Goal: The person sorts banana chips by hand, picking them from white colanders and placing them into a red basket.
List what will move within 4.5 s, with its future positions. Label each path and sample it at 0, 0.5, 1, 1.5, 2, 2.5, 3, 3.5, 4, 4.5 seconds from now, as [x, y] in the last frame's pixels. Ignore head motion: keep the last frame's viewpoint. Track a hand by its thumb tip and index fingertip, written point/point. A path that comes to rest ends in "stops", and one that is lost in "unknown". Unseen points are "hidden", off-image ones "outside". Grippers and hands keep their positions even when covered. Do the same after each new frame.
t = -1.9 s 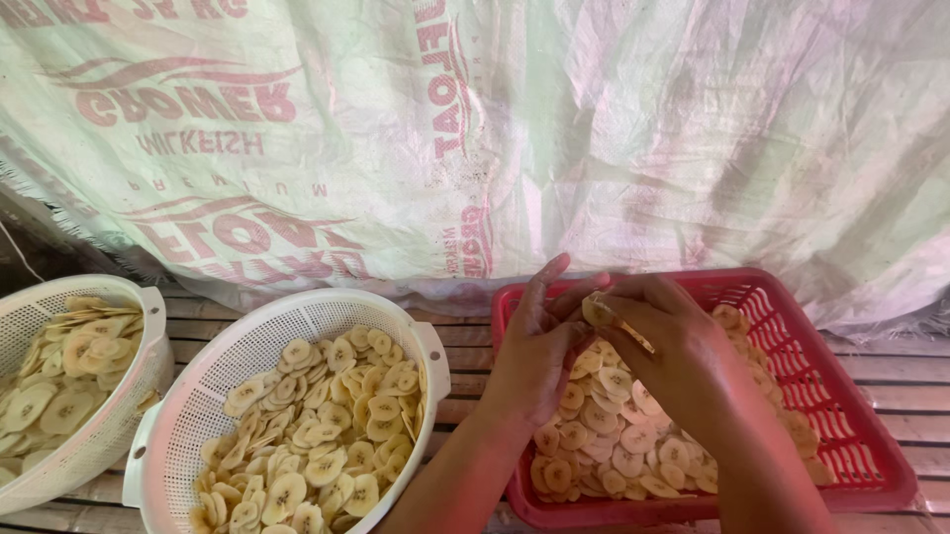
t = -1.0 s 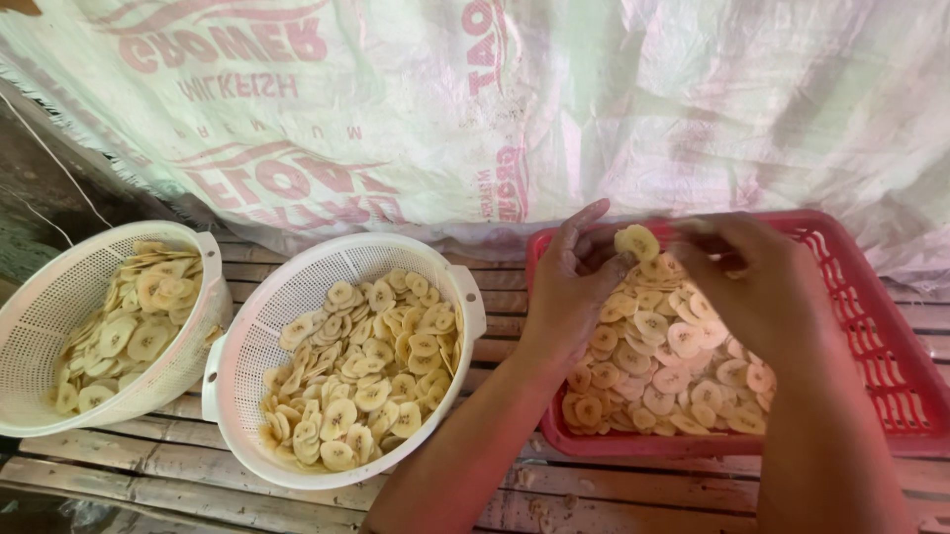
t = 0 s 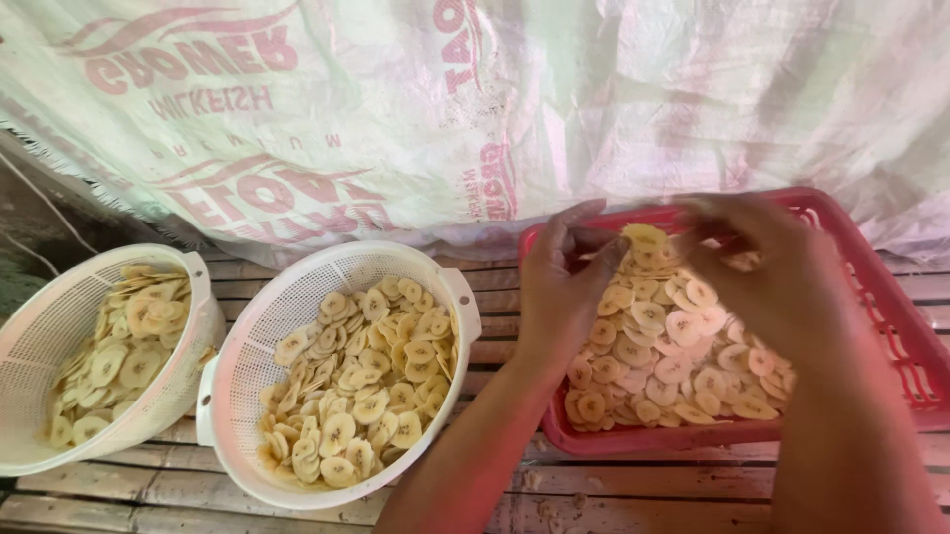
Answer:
small bunch of banana chips: hidden hidden [395, 331] [547, 252] [618, 222] [626, 215] [614, 215] [615, 213] [614, 216] [630, 217]
left hand: [623, 245]/[605, 205] [588, 280]/[589, 231] [401, 343]/[388, 334] [526, 268]/[541, 258] [604, 232]/[629, 218] [606, 231]/[623, 218] [613, 230]/[627, 215] [613, 235]/[627, 215] [609, 230]/[625, 221] [605, 243]/[611, 224]
right hand: [688, 244]/[686, 217] [744, 203]/[748, 187] [727, 219]/[730, 205] [589, 293]/[585, 263] [634, 247]/[629, 211] [721, 217]/[720, 189] [643, 249]/[634, 212] [655, 249]/[641, 215] [646, 249]/[632, 215] [742, 190]/[731, 173]

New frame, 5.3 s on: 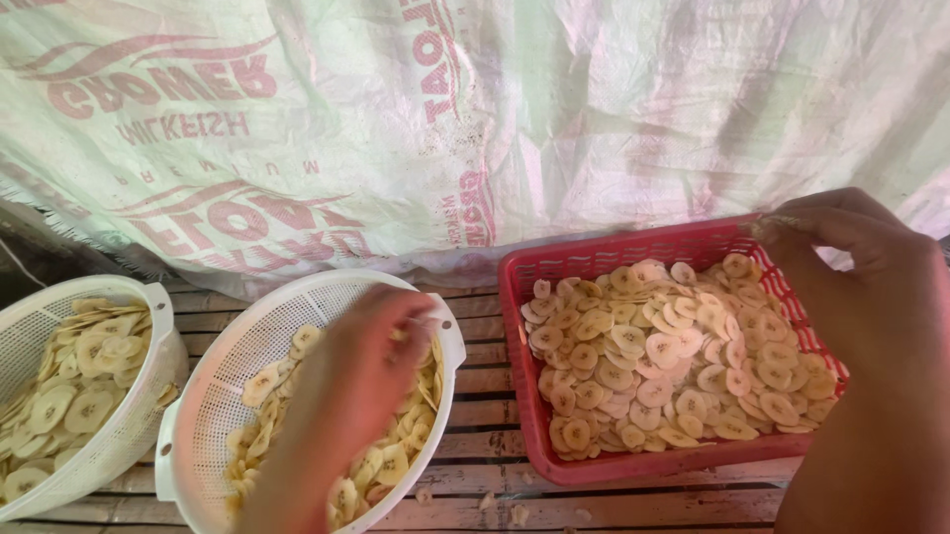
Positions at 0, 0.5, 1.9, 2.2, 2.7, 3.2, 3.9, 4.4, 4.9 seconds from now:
handful of banana chips: hidden hidden [580, 299] [592, 279] [596, 283] [596, 282] [600, 293] [587, 282] [592, 285]
left hand: [425, 338]/[422, 311] [406, 340]/[381, 332] [568, 296]/[568, 265] [580, 273]/[581, 242] [590, 305]/[598, 249] [589, 307]/[600, 253] [596, 307]/[608, 261] [582, 292]/[593, 246] [593, 302]/[600, 253]
right hand: [773, 234]/[775, 219] [729, 247]/[731, 232] [613, 325]/[606, 273] [638, 289]/[650, 262] [629, 301]/[629, 244] [658, 273]/[658, 261] [685, 266]/[689, 250] [617, 303]/[614, 267] [632, 295]/[622, 266]

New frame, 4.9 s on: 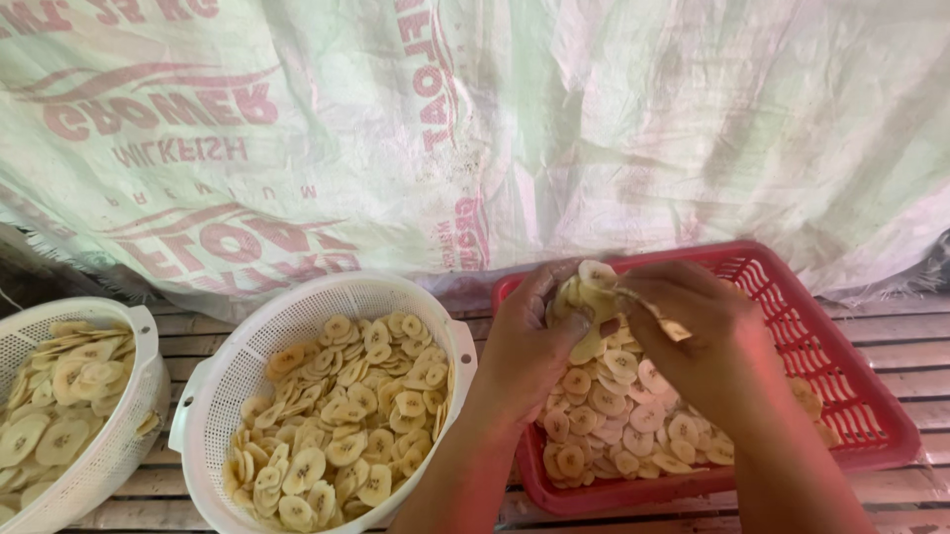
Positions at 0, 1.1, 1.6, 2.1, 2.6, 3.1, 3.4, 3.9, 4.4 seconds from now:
handful of banana chips: [588, 300] [604, 311] [586, 298] [589, 308] [583, 295] [597, 303] [591, 299] [607, 311] [614, 332]
left hand: [589, 316]/[594, 268] [593, 324]/[599, 280] [582, 305]/[577, 261] [583, 321]/[593, 274] [580, 289]/[596, 266] [584, 285]/[607, 279] [584, 285]/[601, 281] [601, 310]/[617, 294] [610, 330]/[636, 279]
right hand: [627, 309]/[617, 281] [648, 293]/[650, 256] [737, 241]/[731, 250] [636, 328]/[618, 295] [721, 255]/[714, 234] [615, 320]/[615, 276] [635, 304]/[627, 277] [707, 272]/[716, 254] [696, 273]/[707, 249]

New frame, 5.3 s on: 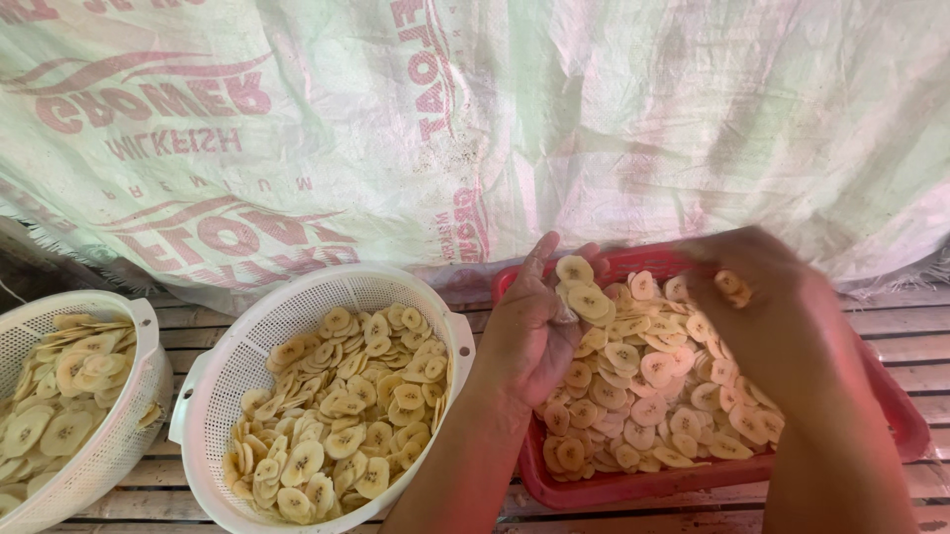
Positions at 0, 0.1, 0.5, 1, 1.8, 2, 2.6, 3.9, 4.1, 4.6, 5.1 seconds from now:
handful of banana chips: [582, 291] [586, 291] [596, 291] [597, 287] [568, 285] [577, 281] [622, 318] [599, 283] [581, 296] [579, 307] [559, 315]
left hand: [569, 307]/[550, 238] [575, 305]/[550, 239] [581, 302]/[554, 239] [586, 307]/[538, 223] [585, 298]/[522, 221] [581, 303]/[532, 221] [614, 341]/[568, 222] [603, 297]/[610, 284] [597, 300]/[602, 281] [595, 314]/[599, 280] [583, 316]/[583, 299]
right hand: [684, 272]/[680, 253] [635, 319]/[626, 289] [635, 305]/[619, 278] [632, 294]/[631, 252] [625, 316]/[617, 263] [651, 293]/[648, 266] [635, 316]/[624, 281] [633, 300]/[632, 267] [626, 301]/[623, 272] [636, 297]/[638, 273] [705, 263]/[703, 237]

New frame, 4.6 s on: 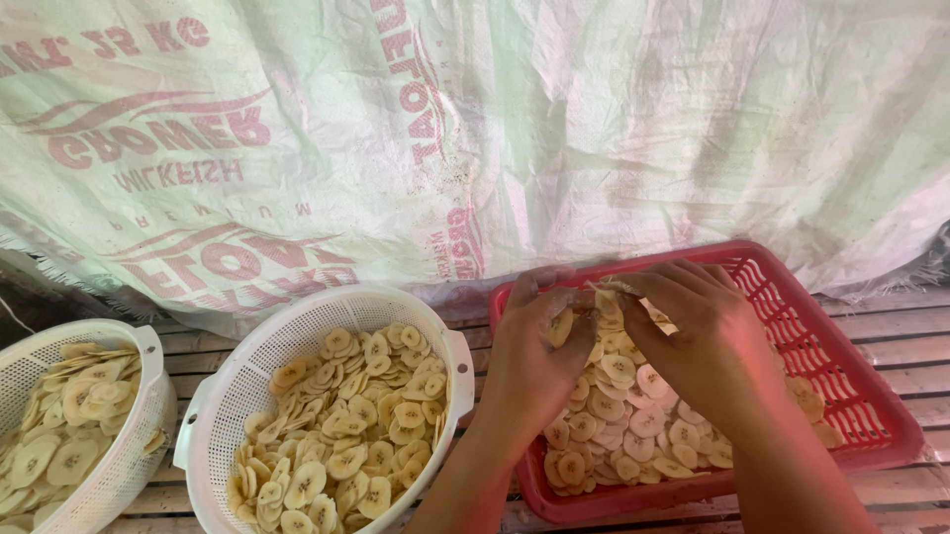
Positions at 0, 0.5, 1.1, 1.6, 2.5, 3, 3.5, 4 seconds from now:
handful of banana chips: [572, 317] [553, 326] [564, 320] [618, 294] hidden hidden hidden hidden
handful of banana chips: hidden hidden hidden hidden hidden hidden [433, 416] [389, 358]
left hand: [588, 324]/[590, 291] [576, 326]/[576, 310] [541, 274]/[533, 232] [572, 299]/[584, 282] [420, 406]/[395, 369] [435, 431]/[416, 396] [444, 451]/[431, 394] [387, 341]/[399, 330]
right hand: [627, 307]/[627, 283] [692, 271]/[689, 246] [603, 330]/[606, 287] [647, 303]/[635, 287] [691, 274]/[689, 259] [679, 288]/[679, 270] [638, 309]/[630, 297] [602, 336]/[598, 314]

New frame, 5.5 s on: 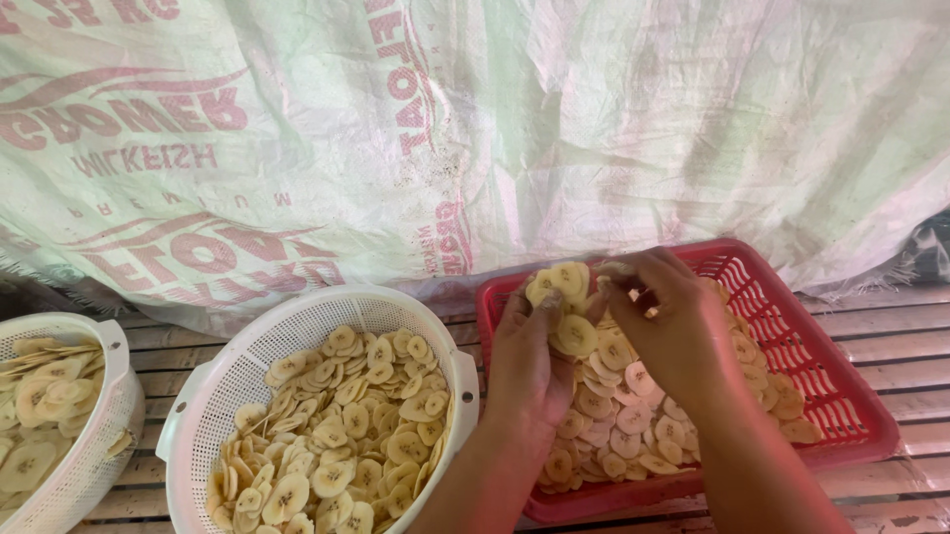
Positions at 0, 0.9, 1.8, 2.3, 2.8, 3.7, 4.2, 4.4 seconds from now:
handful of banana chips: [564, 303] [522, 278] [577, 283] [561, 280] [545, 276] [569, 297] [572, 290] [583, 300]
left hand: [552, 295]/[554, 272] [509, 272]/[514, 243] [587, 284]/[575, 247] [563, 296]/[550, 247] [546, 289]/[535, 245] [593, 307]/[573, 261] [579, 290]/[569, 261] [586, 292]/[589, 275]
right hand: [609, 291]/[604, 269] [568, 343]/[565, 309] [599, 312]/[594, 271] [688, 268]/[678, 242] [605, 370]/[597, 348] [599, 296]/[621, 283] [700, 248]/[705, 243] [643, 290]/[640, 267]

